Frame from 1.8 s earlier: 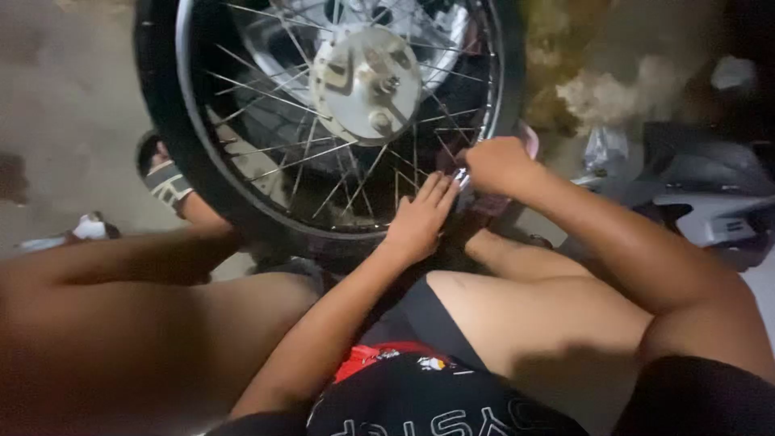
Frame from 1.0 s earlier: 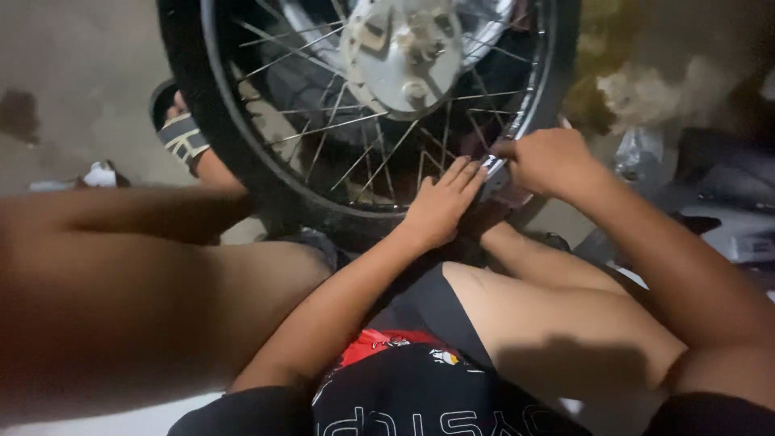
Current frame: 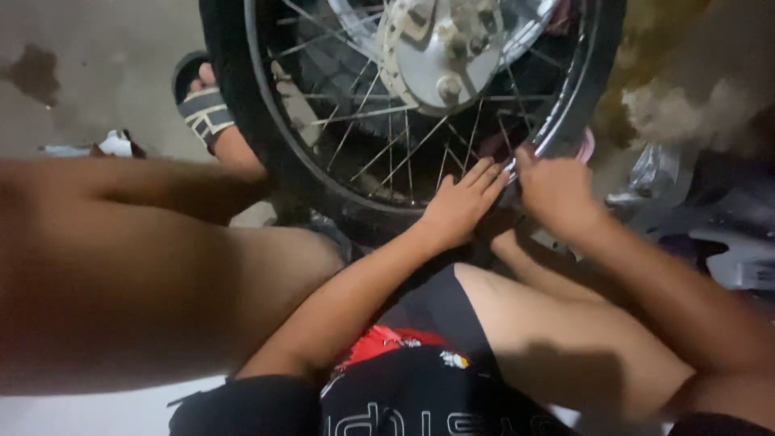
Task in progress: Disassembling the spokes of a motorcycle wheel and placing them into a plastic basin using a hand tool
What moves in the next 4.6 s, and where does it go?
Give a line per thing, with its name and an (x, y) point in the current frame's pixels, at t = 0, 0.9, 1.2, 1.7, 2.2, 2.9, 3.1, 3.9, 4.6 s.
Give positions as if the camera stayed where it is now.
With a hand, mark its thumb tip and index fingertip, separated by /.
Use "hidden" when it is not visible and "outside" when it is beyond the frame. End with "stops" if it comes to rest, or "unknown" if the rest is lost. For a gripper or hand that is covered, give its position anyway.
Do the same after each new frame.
thin reddish-brown hand tool: (523, 154) (523, 147) (521, 145) (517, 146) (547, 155) (577, 160) (595, 168) (528, 154) (527, 163)
left hand: (463, 224)/(506, 174) (467, 228)/(506, 177) (461, 222)/(503, 175) (462, 231)/(497, 173) (496, 220)/(515, 162) (499, 221)/(517, 154) (493, 225)/(514, 161) (477, 230)/(504, 171) (474, 232)/(501, 173)
right hand: (532, 174)/(525, 160) (528, 166)/(520, 146) (524, 168)/(521, 155) (523, 168)/(515, 154) (556, 173)/(564, 180) (582, 179)/(575, 154) (604, 177)/(581, 157) (534, 164)/(518, 157) (528, 177)/(519, 172)

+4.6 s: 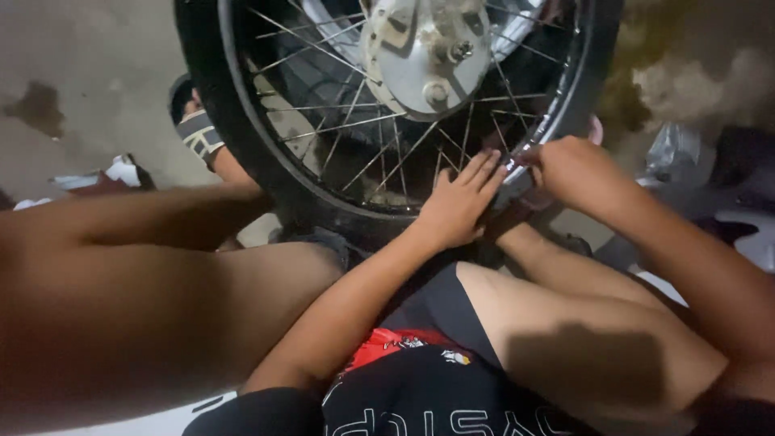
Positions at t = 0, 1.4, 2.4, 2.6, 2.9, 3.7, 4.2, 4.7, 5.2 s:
thin reddish-brown hand tool: (528, 159) (519, 155) (515, 151) (517, 145) (516, 148) (627, 115) (585, 139) (553, 157) (569, 163)
left hand: (479, 232)/(503, 170) (473, 229)/(495, 168) (480, 226)/(501, 166) (478, 227)/(500, 168) (479, 227)/(501, 169) (487, 224)/(510, 162) (506, 214)/(519, 148) (496, 217)/(521, 149) (484, 225)/(510, 159)
right hand: (530, 174)/(520, 168) (527, 174)/(520, 175) (532, 165)/(529, 174) (527, 162)/(531, 161) (527, 163)/(531, 167) (623, 120)/(608, 110) (517, 177)/(515, 166) (561, 168)/(559, 165) (573, 169)/(553, 149)

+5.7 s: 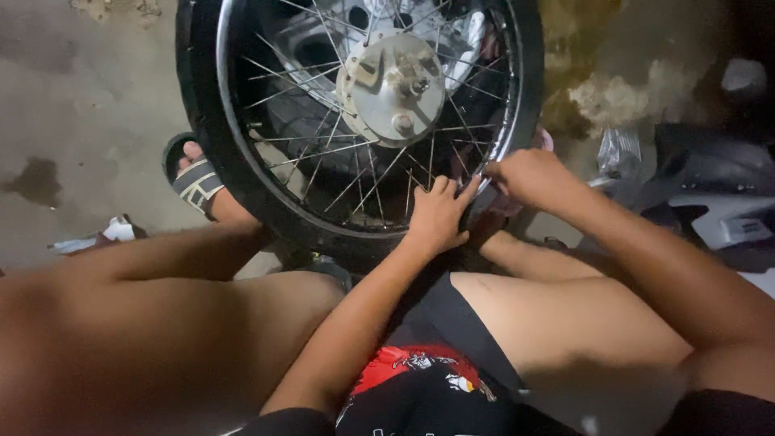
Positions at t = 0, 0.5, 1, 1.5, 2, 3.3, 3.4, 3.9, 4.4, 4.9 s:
thin reddish-brown hand tool: (492, 173) (498, 151) (496, 152) (490, 165) (491, 153) (496, 140) (487, 160) stops
right hand: (504, 182)/(501, 184) (505, 166)/(517, 158) (512, 158)/(514, 163) (495, 173)/(491, 170) (499, 162)/(497, 166) (517, 147)/(512, 155) (495, 169)/(486, 172) (497, 168)/(487, 163) (493, 168)/(490, 162) (494, 169)/(489, 157)

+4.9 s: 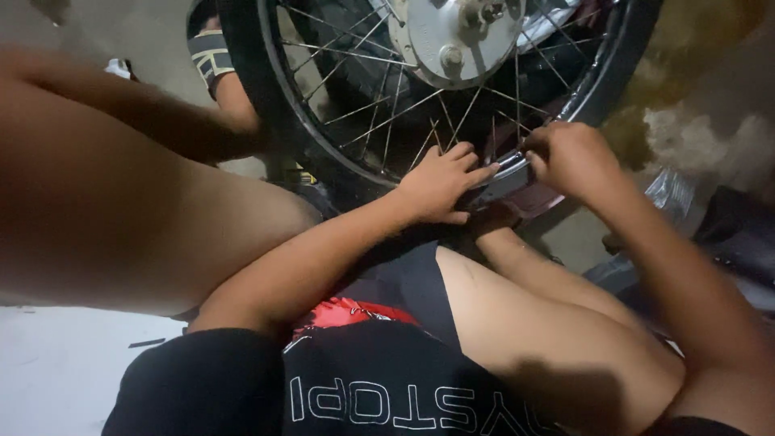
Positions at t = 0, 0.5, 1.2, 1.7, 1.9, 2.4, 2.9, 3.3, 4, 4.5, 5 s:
thin reddish-brown hand tool: (530, 145) (524, 144) (517, 144) (516, 146) (521, 146) (519, 143) (517, 144) (623, 156) (610, 158) (603, 160) (549, 146)
right hand: (528, 158)/(528, 143) (526, 156)/(521, 149) (524, 156)/(522, 152) (526, 158)/(515, 152) (521, 157)/(520, 155) (519, 151)/(527, 151) (524, 160)/(530, 159) (623, 168)/(602, 155) (506, 175)/(511, 167) (585, 174)/(592, 157) (550, 155)/(536, 135)

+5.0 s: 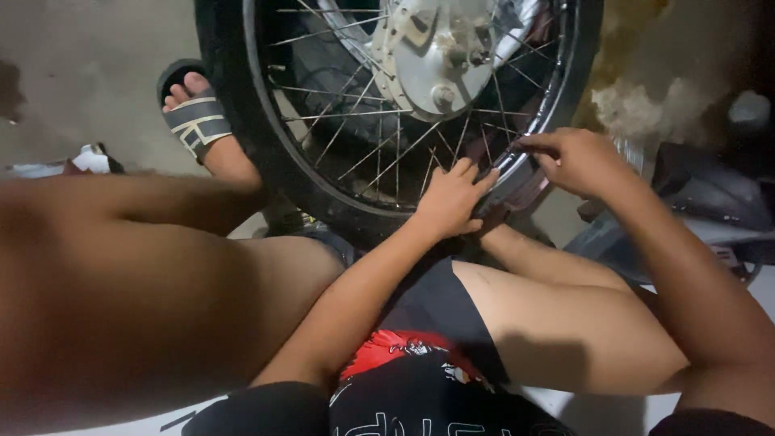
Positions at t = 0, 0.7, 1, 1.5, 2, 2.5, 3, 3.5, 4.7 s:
thin reddish-brown hand tool: (533, 149) (518, 150) (524, 144) (522, 141) (512, 144) (501, 138) (500, 136) (506, 141) (507, 144)
right hand: (536, 157)/(519, 141) (520, 154)/(510, 148) (523, 153)/(524, 140) (521, 156)/(518, 130) (516, 158)/(508, 156) (521, 151)/(518, 150) (524, 148)/(527, 149) (515, 150)/(512, 146) (521, 160)/(500, 144)

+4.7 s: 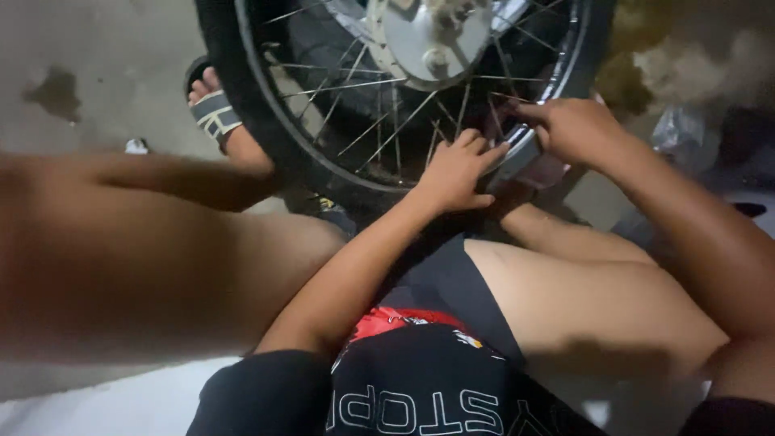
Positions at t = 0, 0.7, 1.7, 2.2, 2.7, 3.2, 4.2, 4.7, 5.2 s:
thin reddish-brown hand tool: (521, 114) (518, 113) (530, 116) (596, 95) (597, 105) (580, 113) hidden hidden (614, 115)
left hand: (489, 203)/(504, 148) (488, 204)/(507, 145) (486, 205)/(503, 152) (486, 204)/(503, 145) (495, 198)/(508, 139) (485, 204)/(506, 143) (503, 182)/(530, 122) (505, 186)/(524, 118) (496, 195)/(517, 133)
right hand: (536, 129)/(514, 115) (541, 132)/(520, 115) (543, 128)/(543, 129) (596, 106)/(594, 91) (603, 116)/(590, 102) (586, 129)/(582, 104) (519, 96)/(524, 97) (532, 140)/(526, 130) (612, 124)/(586, 107)

